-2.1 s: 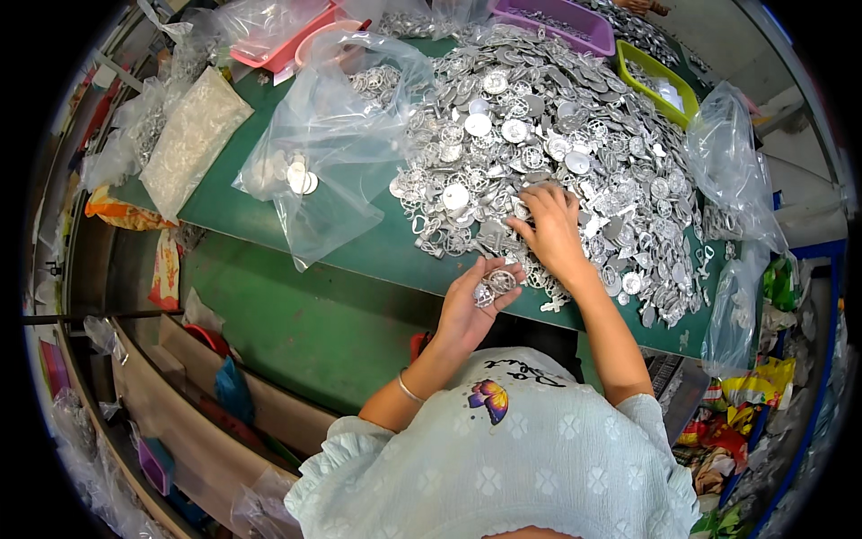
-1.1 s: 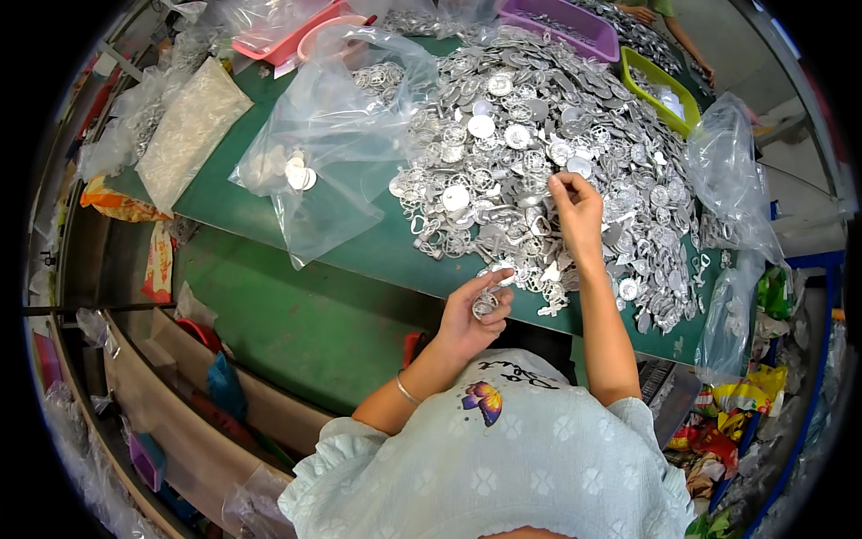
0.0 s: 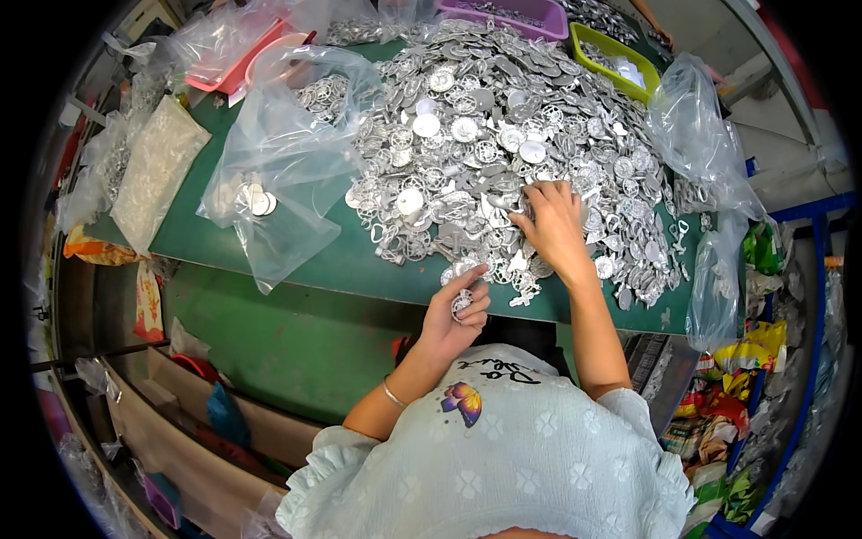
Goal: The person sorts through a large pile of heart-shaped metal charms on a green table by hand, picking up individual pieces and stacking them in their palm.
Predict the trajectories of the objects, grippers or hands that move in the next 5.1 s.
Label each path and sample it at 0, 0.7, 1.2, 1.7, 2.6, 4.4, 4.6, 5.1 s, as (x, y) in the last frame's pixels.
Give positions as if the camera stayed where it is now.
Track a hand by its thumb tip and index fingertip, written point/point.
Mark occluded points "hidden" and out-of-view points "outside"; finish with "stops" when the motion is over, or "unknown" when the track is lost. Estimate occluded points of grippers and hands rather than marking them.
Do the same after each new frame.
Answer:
bunch of round silver openwork charms: (462, 303) (468, 307) (487, 313) (487, 315) (462, 330) (416, 312) (429, 300) (431, 282)
left hand: (463, 275)/(482, 272) (468, 280)/(491, 264) (493, 282)/(508, 273) (487, 280)/(508, 287) (476, 306)/(486, 284) (407, 272)/(419, 256) (424, 264)/(435, 253) (420, 250)/(432, 234)
right hand: (522, 213)/(532, 190) (525, 196)/(520, 176) (528, 241)/(537, 223) (521, 236)/(525, 218) (510, 184)/(515, 183) (423, 263)/(430, 254) (435, 182)/(451, 175) (422, 180)/(436, 178)

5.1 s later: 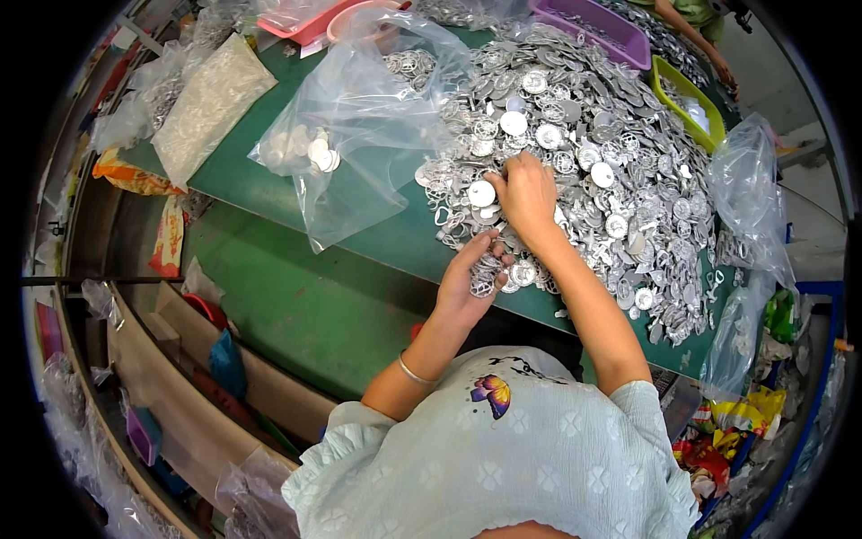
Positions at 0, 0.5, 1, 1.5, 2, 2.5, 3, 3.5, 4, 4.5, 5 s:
bunch of round silver openwork charms: (483, 276) (476, 258) (478, 258) (479, 257) (481, 259) (492, 260) (489, 258) (489, 259) (485, 239) (482, 246) (484, 260)
left hand: (481, 242)/(494, 229) (469, 227)/(481, 207) (468, 227)/(481, 215) (472, 226)/(484, 211) (478, 233)/(486, 216) (492, 240)/(495, 219) (481, 233)/(494, 216) (479, 235)/(491, 218) (463, 224)/(484, 203) (453, 225)/(475, 211) (476, 241)/(482, 223)
right hand: (493, 174)/(507, 176) (502, 192)/(508, 194) (510, 162)/(518, 158) (502, 197)/(511, 196) (505, 202)/(510, 211) (519, 165)/(531, 166) (480, 135)/(489, 121) (488, 136)/(494, 124) (477, 150)/(486, 134) (470, 137)/(478, 124) (492, 131)/(500, 122)

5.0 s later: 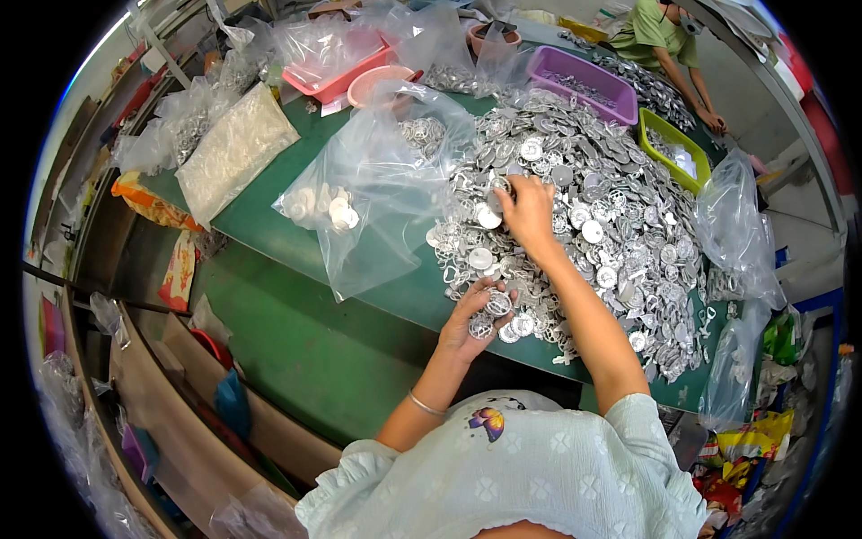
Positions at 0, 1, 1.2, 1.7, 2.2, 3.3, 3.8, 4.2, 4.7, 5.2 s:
left hand: (482, 295)/(487, 279) (477, 286)/(490, 277) (488, 291)/(498, 280) (482, 290)/(491, 289) (485, 297)/(496, 273) (478, 289)/(489, 262) (478, 288)/(489, 263) (477, 292)/(486, 266) (470, 293)/(479, 269) (455, 283)/(471, 264)
right hand: (496, 195)/(503, 186) (504, 250)/(504, 236) (498, 232)/(504, 219) (519, 240)/(528, 238) (511, 240)/(521, 227) (483, 214)/(493, 207) (483, 223)/(492, 212) (483, 223)/(486, 210) (487, 217)/(491, 207) (472, 205)/(481, 205)

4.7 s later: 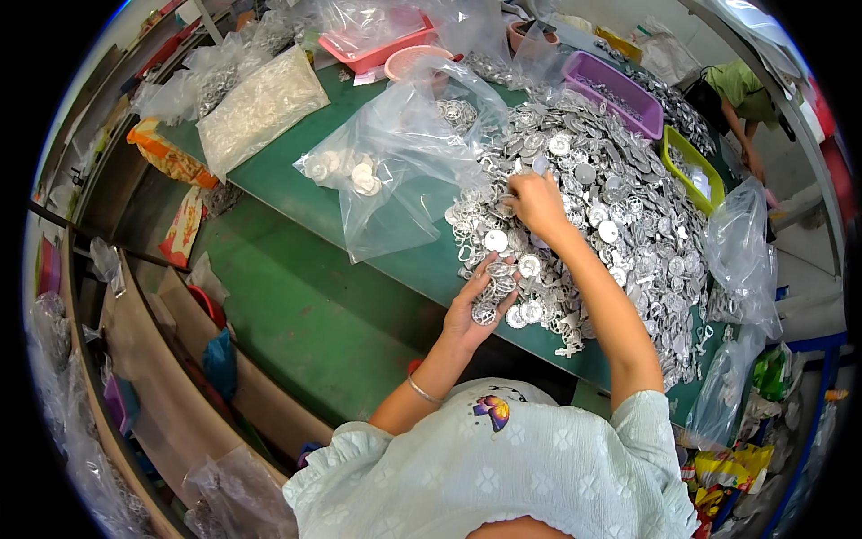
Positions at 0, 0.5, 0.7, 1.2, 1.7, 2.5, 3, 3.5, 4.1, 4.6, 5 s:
bunch of round silver openwork charms: (493, 291) (489, 285) (490, 287) (487, 287) (462, 333) (489, 287) (499, 178) (470, 114) hidden hidden hidden
left hand: (484, 274)/(494, 253) (470, 263)/(487, 246) (477, 267)/(492, 251) (478, 255)/(500, 249) (445, 316)/(469, 302) (475, 252)/(501, 249) (481, 150)/(496, 150) (469, 100)/(461, 89) (522, 265)/(535, 253) (526, 237)/(531, 214) (529, 226)/(539, 210)
right hand: (507, 204)/(512, 196) (494, 191)/(502, 192) (496, 191)/(504, 195) (502, 245)/(506, 251) (436, 288)/(433, 262) (503, 279)/(502, 257) (553, 290)/(549, 281) (564, 299)/(561, 292) (567, 230)/(575, 223) (568, 231)/(576, 219) (564, 227)/(570, 216)

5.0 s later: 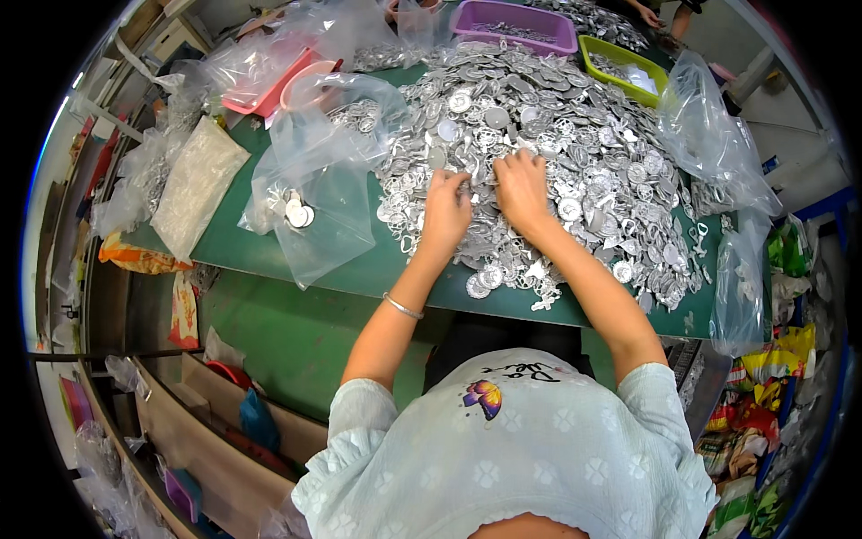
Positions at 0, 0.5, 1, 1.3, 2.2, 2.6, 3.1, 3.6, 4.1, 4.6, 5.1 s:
bunch of round silver openwork charms: hidden (519, 236) (521, 246) (521, 250) (540, 241) (541, 235) (547, 238) (547, 237) (561, 243) (564, 242) (561, 251)
left hand: (463, 193)/(466, 174) (514, 210)/(524, 208) (528, 228)/(541, 213) (529, 226)/(539, 210) (536, 216)/(545, 209) (539, 204)/(550, 198) (547, 211)/(560, 203) (549, 208)/(557, 200) (546, 210)/(570, 205) (553, 208)/(571, 199) (561, 220)/(574, 209)
right hand: (501, 179)/(502, 166) (540, 205)/(546, 197) (554, 169)/(562, 168) (546, 180)/(553, 176) (560, 193)/(562, 192) (575, 168)/(584, 166) (572, 151)/(586, 152) (593, 173)/(591, 175) (588, 174)/(600, 169) (603, 189)/(605, 184) (612, 189)/(613, 185)

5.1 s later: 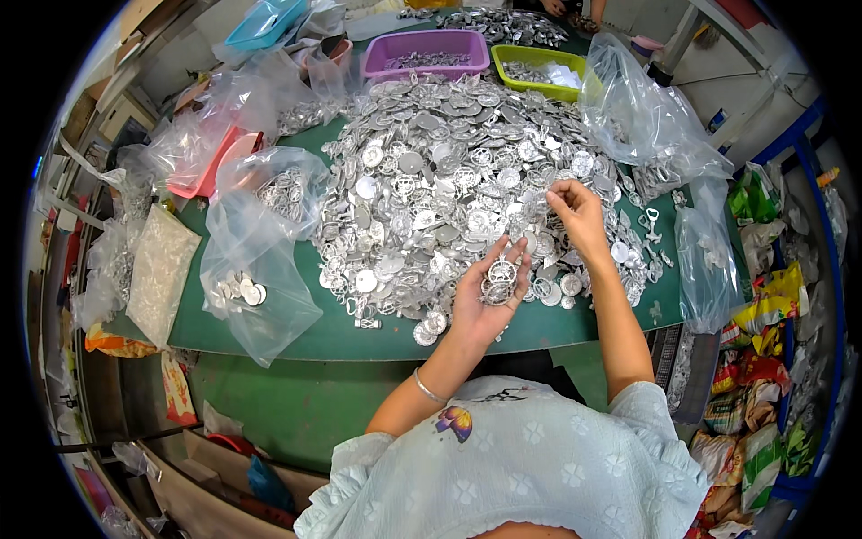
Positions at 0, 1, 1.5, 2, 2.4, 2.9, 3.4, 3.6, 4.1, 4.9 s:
bunch of round silver openwork charms: (498, 282) (479, 304) (468, 280) (458, 274) (454, 274) (441, 268) (412, 267) (414, 266) (405, 257) (403, 242)
left hand: (491, 252)/(505, 236) (469, 276)/(478, 264) (455, 254)/(465, 237) (437, 247)/(452, 233) (432, 248)/(447, 239) (419, 246)/(427, 232) (382, 249)/(399, 235) (390, 248)/(396, 234) (381, 243)/(389, 227) (376, 233)/(386, 215)
right hand: (542, 203)/(543, 199) (465, 209)/(473, 202) (465, 179)/(483, 174) (475, 219)/(481, 227) (477, 165)/(478, 158) (426, 193)/(428, 179) (408, 226)/(419, 225) (397, 169)/(405, 156) (406, 212)/(410, 210) (406, 144)/(408, 125)

